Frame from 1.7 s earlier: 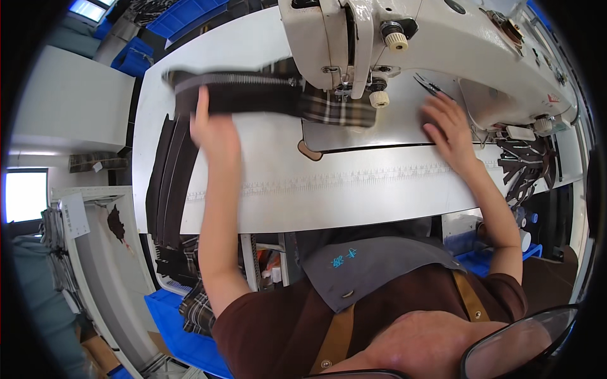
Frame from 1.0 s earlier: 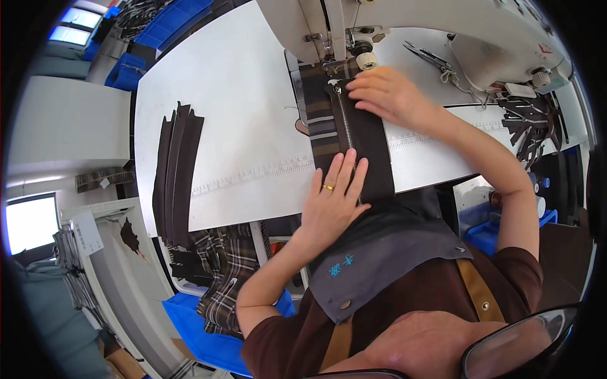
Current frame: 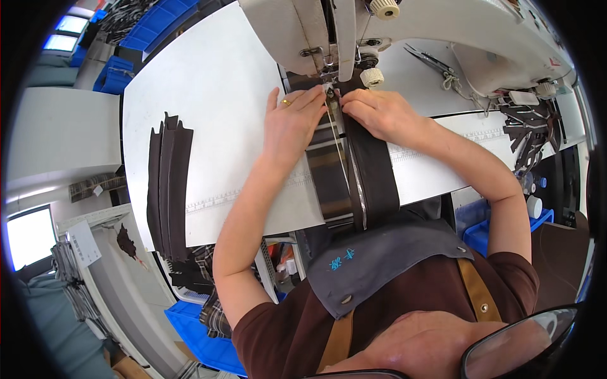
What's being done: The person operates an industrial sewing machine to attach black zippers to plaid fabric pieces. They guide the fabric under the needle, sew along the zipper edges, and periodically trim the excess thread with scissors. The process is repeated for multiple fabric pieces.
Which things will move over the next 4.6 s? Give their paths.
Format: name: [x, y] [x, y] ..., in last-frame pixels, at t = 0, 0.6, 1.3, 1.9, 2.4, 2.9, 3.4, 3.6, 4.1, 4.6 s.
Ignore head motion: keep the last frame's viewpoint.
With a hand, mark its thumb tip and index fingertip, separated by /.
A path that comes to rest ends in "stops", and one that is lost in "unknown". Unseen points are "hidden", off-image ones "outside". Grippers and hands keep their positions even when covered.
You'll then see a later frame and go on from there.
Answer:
left hand: [324, 108]/[324, 95] [321, 110]/[324, 96] [310, 103]/[296, 100] [298, 122]/[299, 105] [285, 92]/[286, 79] [329, 114]/[330, 96] [326, 115]/[328, 99] [323, 112]/[324, 101] [329, 125]/[330, 114] [327, 114]/[331, 98]
right hand: [354, 113]/[349, 108] [356, 112]/[352, 107] [349, 107]/[348, 100] [351, 110]/[352, 105] [352, 112]/[348, 106] [358, 111]/[351, 103] [386, 117]/[383, 109] [454, 102]/[448, 90] [348, 122]/[341, 105] [346, 129]/[337, 104]

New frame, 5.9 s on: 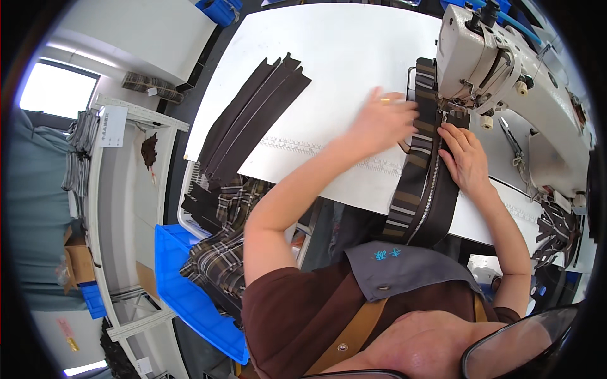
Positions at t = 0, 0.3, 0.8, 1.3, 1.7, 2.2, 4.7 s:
plaid and dark fabric zipper panel: [430, 171] [431, 169] [426, 182] [428, 182] [426, 182] [422, 182] [422, 178]
dark brown fabric strip: [260, 123] [274, 139] [363, 201] [404, 174] [402, 173] stops
left hand: [402, 124]/[404, 113] [313, 146]/[304, 123] [338, 206]/[372, 191] [413, 139]/[436, 126] [413, 133]/[432, 122] [412, 130]/[431, 120] [421, 148]/[433, 125]
right hand: [443, 152]/[442, 129] [442, 152]/[443, 129] [437, 150]/[440, 131] [434, 153]/[440, 133] stops

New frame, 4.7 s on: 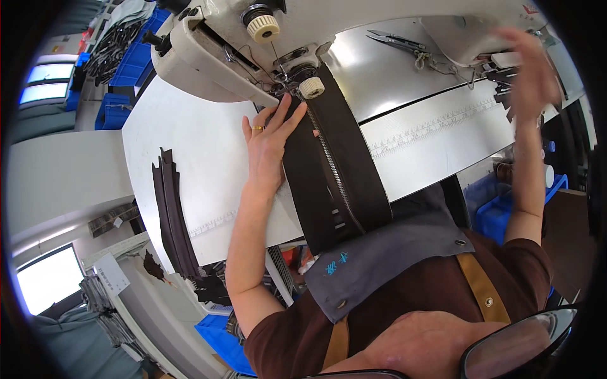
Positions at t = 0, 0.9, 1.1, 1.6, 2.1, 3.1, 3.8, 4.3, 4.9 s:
left hand: [313, 135]/[305, 106] [314, 132]/[307, 104] [312, 133]/[307, 103] [303, 133]/[307, 103] [308, 131]/[308, 102] [295, 134]/[306, 109] [303, 134]/[305, 108] [306, 130]/[302, 103] [300, 128]/[304, 104]

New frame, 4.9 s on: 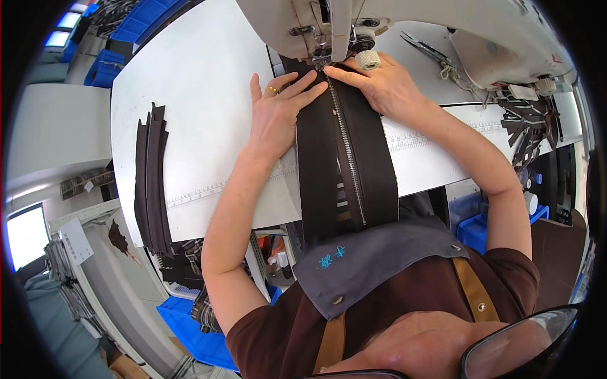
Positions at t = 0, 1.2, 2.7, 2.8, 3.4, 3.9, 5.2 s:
plaid and dark fabric zipper panel: [348, 144] [351, 150] [346, 147] [347, 147] [348, 142] [347, 141] [342, 115]
dark brown fabric strip: [317, 156] [323, 158] [326, 156] [328, 156] [329, 150] [329, 150] [309, 97]
left hand: [312, 107]/[322, 84] [325, 202]/[336, 182] [312, 120]/[318, 102] [311, 109]/[314, 91] [317, 85]/[338, 73] [326, 118]/[320, 97] [328, 114]/[323, 90]
right hand: [358, 82]/[328, 68] [364, 187]/[352, 161] [375, 212]/[356, 189] [374, 213]/[356, 189] [375, 213]/[356, 190] [376, 212]/[358, 192] [363, 142]/[346, 132]

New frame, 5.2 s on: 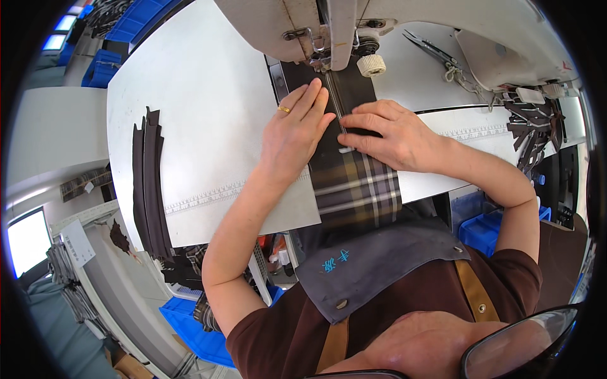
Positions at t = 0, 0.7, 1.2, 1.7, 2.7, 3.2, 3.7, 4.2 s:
plaid and dark fabric zipper panel: [343, 118] [338, 108] [338, 106] [336, 104] [328, 87] [334, 98] [335, 101] [336, 103]
dark brown fabric strip: [308, 99] [300, 72] [298, 69] [298, 65] [296, 82] [304, 68] stops
left hand: [329, 117]/[323, 91] [317, 96]/[321, 82] [313, 92]/[316, 79] [316, 83]/[314, 79] [303, 78]/[307, 72] [311, 77]/[310, 75] [311, 87]/[315, 78] [305, 93]/[320, 83]
right hand: [365, 146]/[347, 136] [350, 94]/[333, 85] [338, 80]/[343, 83] [335, 88]/[336, 77] [302, 122]/[303, 113] [345, 144]/[343, 133] [354, 146]/[347, 135] [356, 93]/[333, 80]

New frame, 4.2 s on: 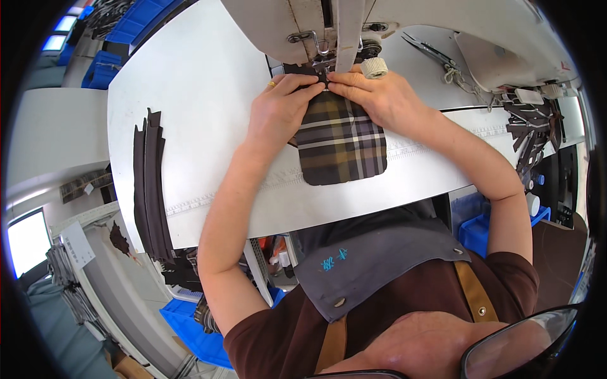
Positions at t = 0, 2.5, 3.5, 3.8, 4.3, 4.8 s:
plaid and dark fabric zipper panel: [337, 104] [333, 93] [270, 170] [273, 170] [268, 180] [263, 160]
dark brown fabric strip: [302, 70] [298, 70] [246, 180] [244, 182] [246, 196] [248, 184]
metal thread snips: [427, 50] [427, 50] [429, 101] [341, 156] [372, 105] hidden
left hand: [305, 95]/[320, 85] [301, 89]/[316, 79] [309, 215]/[309, 212] [308, 212]/[309, 210] [257, 213]/[263, 190] [230, 169]/[232, 184]

